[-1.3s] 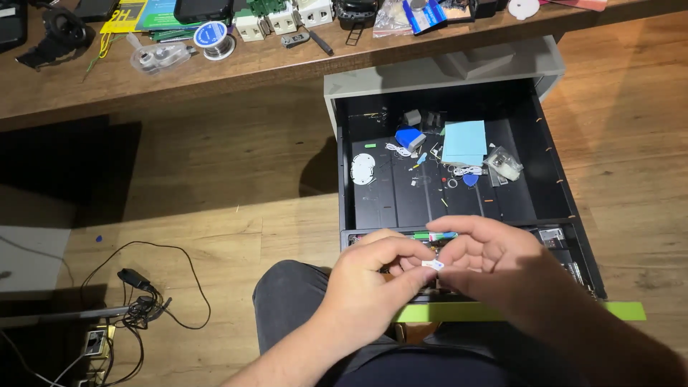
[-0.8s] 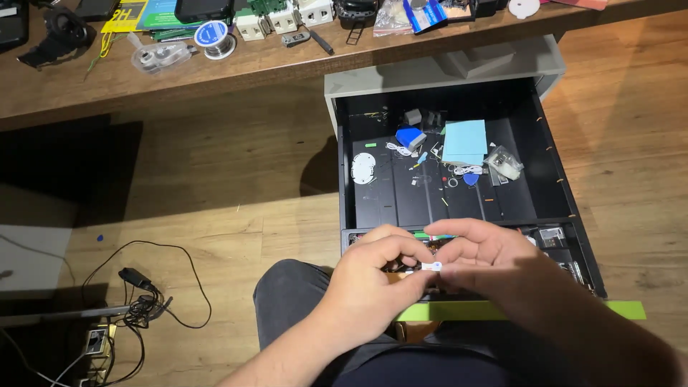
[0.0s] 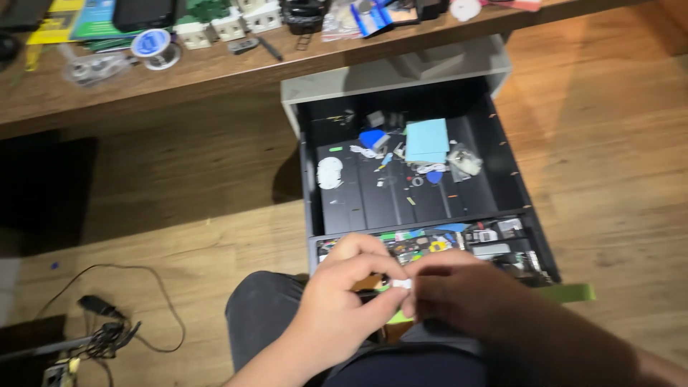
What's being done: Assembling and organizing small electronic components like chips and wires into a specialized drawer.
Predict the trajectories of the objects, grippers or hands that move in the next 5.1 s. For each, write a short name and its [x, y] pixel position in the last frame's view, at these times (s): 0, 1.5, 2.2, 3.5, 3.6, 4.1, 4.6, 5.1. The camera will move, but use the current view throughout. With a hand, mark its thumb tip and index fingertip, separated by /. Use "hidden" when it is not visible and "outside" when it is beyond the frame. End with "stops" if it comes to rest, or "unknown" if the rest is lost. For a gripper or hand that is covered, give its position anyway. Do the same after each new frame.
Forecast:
small white connector: [401, 284] [502, 225] hidden hidden hidden hidden hidden hidden
clear pen with black grip: hidden [399, 293] [399, 293] [399, 293] [399, 293] [399, 293] [398, 294] [408, 231]
orange rectangular board with tan back: hidden [362, 283] [353, 251] hidden hidden [359, 251] stops
left hand: [403, 287]/[404, 281] [344, 276]/[345, 265] [335, 255]/[333, 258] [383, 289]/[369, 282] [381, 289]/[370, 282] [335, 279]/[338, 269] [343, 282]/[345, 282] [298, 242]/[300, 233]
right hand: [402, 290]/[397, 289] [503, 226]/[511, 235] [399, 275]/[384, 266] [434, 281]/[434, 289] [433, 281]/[444, 293] [422, 290]/[449, 295] [443, 291]/[451, 280] [446, 248]/[436, 250]

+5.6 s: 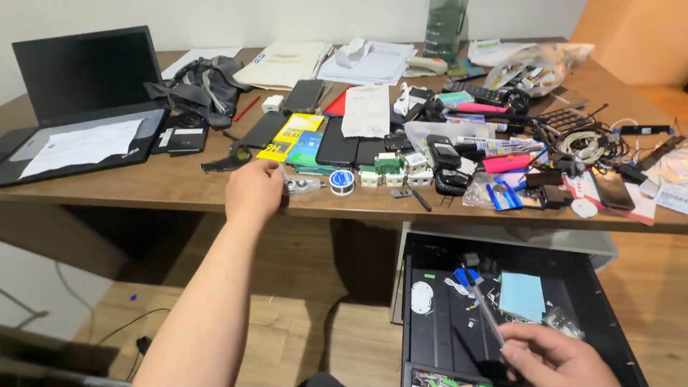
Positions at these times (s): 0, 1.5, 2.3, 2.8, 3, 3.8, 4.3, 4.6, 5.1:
clear pen with black grip: [484, 306] [500, 369] outside outside outside outside stops
left hand: [275, 170]/[280, 169] [452, 360]/[455, 348] outside outside outside outside outside outside outside
right hand: [506, 351]/[493, 337] outside outside outside outside outside outside outside outside

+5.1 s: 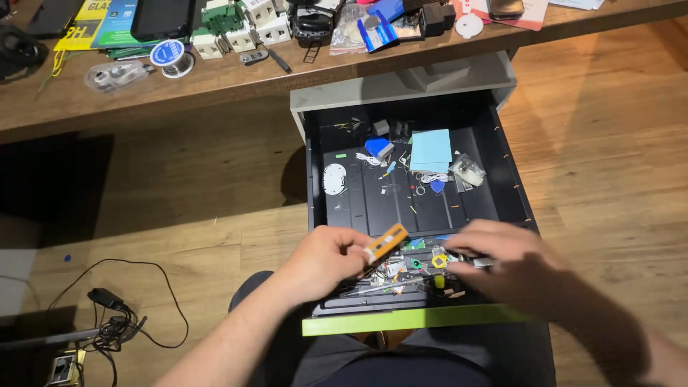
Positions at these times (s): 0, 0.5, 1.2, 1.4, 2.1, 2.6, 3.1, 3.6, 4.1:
orange rectangular board with tan back: [385, 243] [411, 245] [496, 265] [495, 264] [474, 268] [477, 266] stops
small silvery component: hidden hidden hidden hidden hidden hidden hidden [453, 257] [506, 251]
left hand: [364, 254]/[379, 256] [379, 254]/[390, 245] [336, 266]/[340, 254] [340, 271]/[343, 258] [339, 272]/[335, 262] [370, 254]/[380, 256] [373, 261]/[380, 266] [371, 272]/[377, 272] [370, 270]/[372, 278]
right hand: [448, 270]/[444, 250] [437, 247]/[424, 235] [514, 274]/[508, 255] [510, 277]/[503, 257] [501, 282]/[508, 281] [491, 276]/[489, 269] [443, 270]/[446, 273] [454, 257]/[449, 246] [516, 261]/[510, 242]

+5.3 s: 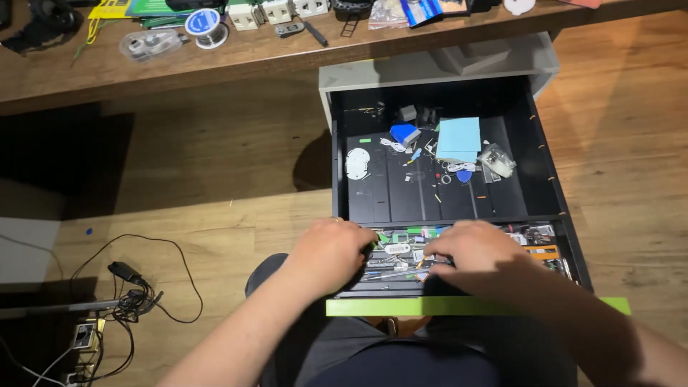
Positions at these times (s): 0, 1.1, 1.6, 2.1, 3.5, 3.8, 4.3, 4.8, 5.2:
flat grey strip: hidden hidden hidden hidden [531, 274] [526, 277] [526, 279] [533, 249] [524, 250]
left hand: [357, 256]/[367, 244] [376, 264]/[371, 261] [376, 265]/[376, 261] [383, 266]/[377, 262] [381, 258]/[375, 255] [379, 252]/[375, 249] [372, 247]/[368, 242] [373, 249]/[369, 245] [376, 250]/[371, 248]
right hand: [432, 266]/[433, 261] [436, 254]/[439, 257] [435, 253]/[437, 253] [404, 264]/[399, 266] [538, 279]/[535, 276] [541, 282]/[538, 279] [543, 280]/[548, 284] [549, 255]/[546, 249] [534, 261]/[525, 246]

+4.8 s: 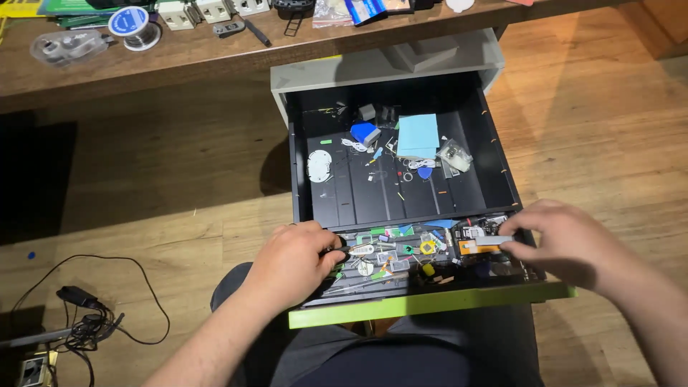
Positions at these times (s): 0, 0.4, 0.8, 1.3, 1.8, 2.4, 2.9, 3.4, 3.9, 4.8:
orange rectangular board with tan back: [478, 247] [478, 247] [482, 249] hidden hidden hidden [488, 268] stops
flat grey strip: [493, 241] [485, 243] [487, 240] [494, 245] [492, 254] [496, 258] [492, 255] [501, 253] [521, 224] hidden
right hand: [508, 246]/[504, 240] [494, 252]/[486, 238] [501, 244]/[495, 238] [506, 255]/[507, 254] [494, 261]/[481, 253] [489, 261]/[477, 256] [483, 264]/[482, 270] [507, 260]/[488, 251] [527, 240]/[509, 226] [492, 245]/[487, 247]

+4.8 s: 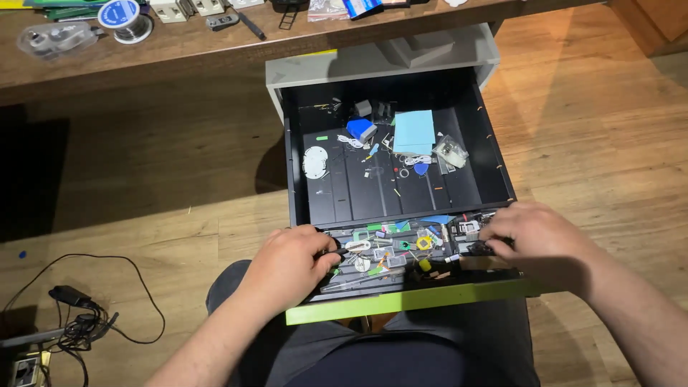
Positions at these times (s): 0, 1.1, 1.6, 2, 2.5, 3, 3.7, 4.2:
left hand: [335, 256]/[332, 254] [332, 249]/[331, 247] [356, 239]/[375, 238] [363, 236]/[367, 243] [369, 244]/[370, 242] [365, 217]/[369, 209] [320, 222]/[331, 220] [356, 242]/[350, 251]
right hand: [487, 242]/[482, 243] [455, 261]/[468, 267] [474, 245]/[456, 256] [495, 222]/[485, 217] [483, 226]/[477, 218] [426, 224]/[413, 215] [448, 203]/[435, 191] [475, 191]/[446, 194]

